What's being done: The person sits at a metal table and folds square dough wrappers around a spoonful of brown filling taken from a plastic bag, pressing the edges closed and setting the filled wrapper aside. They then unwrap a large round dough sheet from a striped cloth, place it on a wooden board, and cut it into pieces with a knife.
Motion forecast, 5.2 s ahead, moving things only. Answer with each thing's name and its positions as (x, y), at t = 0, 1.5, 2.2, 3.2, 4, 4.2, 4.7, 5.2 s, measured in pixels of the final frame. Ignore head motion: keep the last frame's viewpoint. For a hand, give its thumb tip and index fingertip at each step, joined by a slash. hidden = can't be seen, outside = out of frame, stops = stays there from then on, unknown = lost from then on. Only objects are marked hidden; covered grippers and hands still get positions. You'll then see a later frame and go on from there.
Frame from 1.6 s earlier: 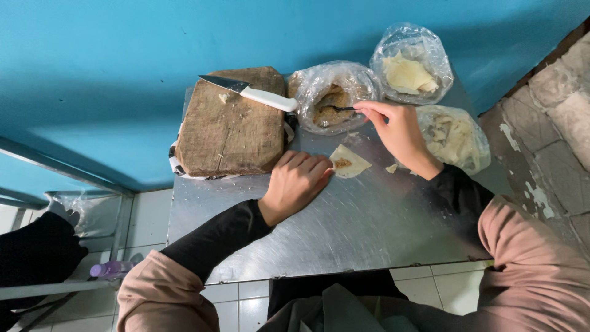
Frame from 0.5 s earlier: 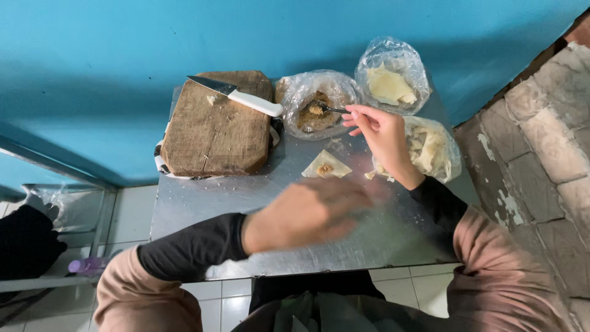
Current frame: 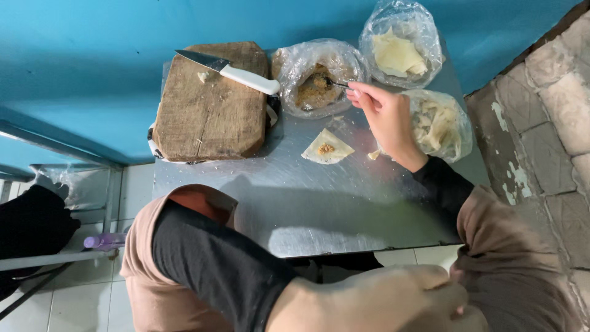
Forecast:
small black spoon: (335, 84) (331, 96) (331, 96) (326, 93) (337, 84) (346, 101) (341, 143) (344, 139)
left hand: (441, 328)/(464, 313) (300, 166)/(298, 156) (311, 164)/(312, 151) (310, 163)/(312, 152) (313, 162)/(309, 153) stops
right hand: (360, 93)/(352, 81) (353, 157)/(352, 149) (350, 145)/(344, 132) (342, 102)/(336, 92) (355, 87)/(348, 81) (373, 104)/(364, 99) (365, 147)/(356, 138) (371, 139)/(362, 133)

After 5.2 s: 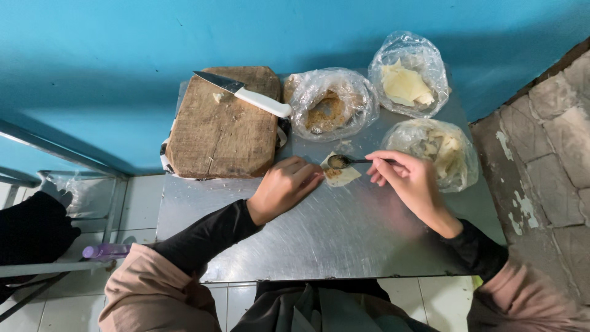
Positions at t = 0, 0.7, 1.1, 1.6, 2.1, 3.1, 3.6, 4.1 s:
small black spoon: (351, 161) (360, 120) (333, 114) stops
left hand: (320, 180)/(316, 173) (320, 179)/(318, 171) (324, 179)/(325, 167) (323, 184)/(326, 173) (326, 189)/(330, 174) (322, 188)/(328, 175) (329, 196)/(325, 178) (327, 181)/(325, 172)
right hand: (378, 163)/(369, 156) (377, 128)/(371, 118) (356, 127)/(359, 106) (362, 177)/(363, 169) (358, 181)/(345, 169) (354, 180)/(344, 172) (350, 190)/(342, 180) (344, 176)/(345, 167)

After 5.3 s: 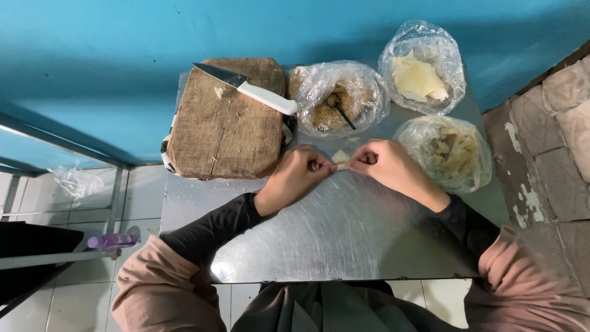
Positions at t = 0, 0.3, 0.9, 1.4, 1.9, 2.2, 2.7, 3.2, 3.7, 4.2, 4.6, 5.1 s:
small dough wrapper with filling: (341, 163) (342, 163) (340, 164) (339, 160) (338, 160) (338, 160) (334, 155) (333, 151) (334, 146) (333, 141) (335, 142) (387, 244)
left hand: (332, 170)/(328, 166) (332, 168)/(330, 161) (332, 176)/(328, 165) (330, 164)/(322, 163) (329, 163)/(330, 157) (332, 168)/(328, 156) (332, 162)/(328, 155) (329, 161)/(329, 148) (328, 160)/(330, 145) (325, 156)/(324, 142) (328, 163)/(329, 154) (328, 156)/(321, 156)
right hand: (351, 166)/(354, 163) (349, 164)/(353, 160) (351, 172)/(353, 162) (351, 161)/(354, 157) (348, 162)/(346, 155) (346, 170)/(344, 158) (344, 160)/(341, 151) (351, 161)/(339, 151) (356, 158)/(342, 144) (348, 149)/(343, 135) (345, 146)/(343, 137) (402, 250)/(399, 237)

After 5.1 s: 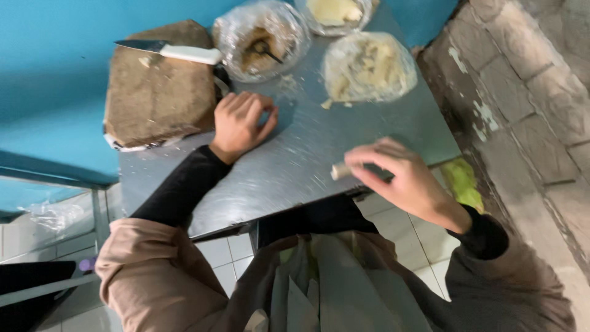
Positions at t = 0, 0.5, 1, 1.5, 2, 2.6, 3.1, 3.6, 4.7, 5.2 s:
small dough wrapper with filling: (343, 171) (367, 198) hidden hidden hidden hidden hidden hidden hidden hidden
wooden cutting board: (161, 87) (161, 87) (161, 87) (161, 87) (160, 88) (157, 120) (196, 180) (265, 157) (291, 153) (291, 153)
white-handled knife: (169, 50) (169, 50) (169, 50) (169, 50) (169, 50) (182, 84) (231, 161) (296, 141) (325, 127) (297, 90)
black-and-white striped bag: (118, 144) (118, 144) (118, 144) (118, 144) (118, 144) (118, 144) (118, 144) (118, 144) (118, 144) (171, 102)
left hand: (274, 108)/(266, 109) (263, 103)/(256, 107) (265, 110)/(260, 116) (263, 154)/(260, 141) (174, 121)/(183, 119) (159, 179)/(162, 171) (158, 233)/(167, 206) (218, 186)/(227, 168) (201, 129)/(188, 137) (184, 102)/(174, 95)
right hand: (357, 172)/(352, 160) (369, 194)/(359, 193) (348, 169)/(344, 170) (355, 206)/(356, 205) (295, 148)/(289, 138) (209, 106)/(217, 90) (270, 179)/(263, 153) (323, 164)/(320, 141) (353, 142)/(345, 122) (317, 99)/(315, 84)

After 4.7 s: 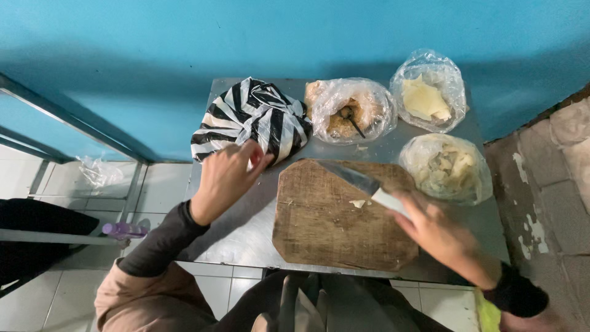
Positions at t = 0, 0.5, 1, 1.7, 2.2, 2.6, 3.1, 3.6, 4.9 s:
white-handled knife: (376, 192) (365, 154) stops
black-and-white striped bag: (252, 123) (250, 124) (255, 131) (255, 142) (249, 133) (253, 128) (259, 142) stops
left hand: (269, 159)/(254, 160) (262, 130)/(256, 121) (288, 201)/(297, 187) (237, 182)/(248, 169) (247, 178)/(218, 135) (233, 175)/(219, 128) (245, 179)/(240, 145) (253, 174)/(246, 149) (255, 167)/(251, 138)
right hand: (398, 216)/(396, 194) (381, 168)/(383, 153) (327, 175)/(308, 152) (295, 215)/(283, 193) (284, 172)/(252, 138) (299, 146)/(272, 109) (264, 149)/(259, 134) (261, 152)/(277, 141) (265, 121)/(269, 122)

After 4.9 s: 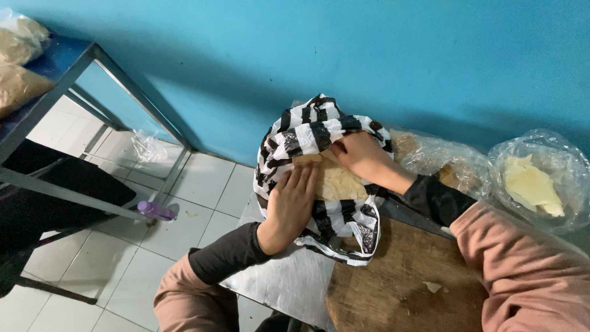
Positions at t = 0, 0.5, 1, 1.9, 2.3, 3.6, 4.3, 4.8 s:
stack of round dough sheets: (337, 177) (342, 168) (348, 196) (415, 245) (423, 259) (431, 249) (441, 227) (441, 232)
left hand: (308, 193)/(313, 163) (311, 191)/(315, 159) (314, 175)/(352, 178) (387, 251)/(402, 199) (402, 276)/(411, 209) (393, 258)/(397, 188) (388, 199)/(411, 200) (391, 209)/(414, 216)
right hand: (332, 150)/(333, 151) (359, 135)/(362, 145) (357, 221)/(352, 203) (397, 278)/(399, 247) (411, 282)/(405, 244) (435, 261)/(421, 233) (480, 213)/(477, 195) (469, 225)/(500, 202)

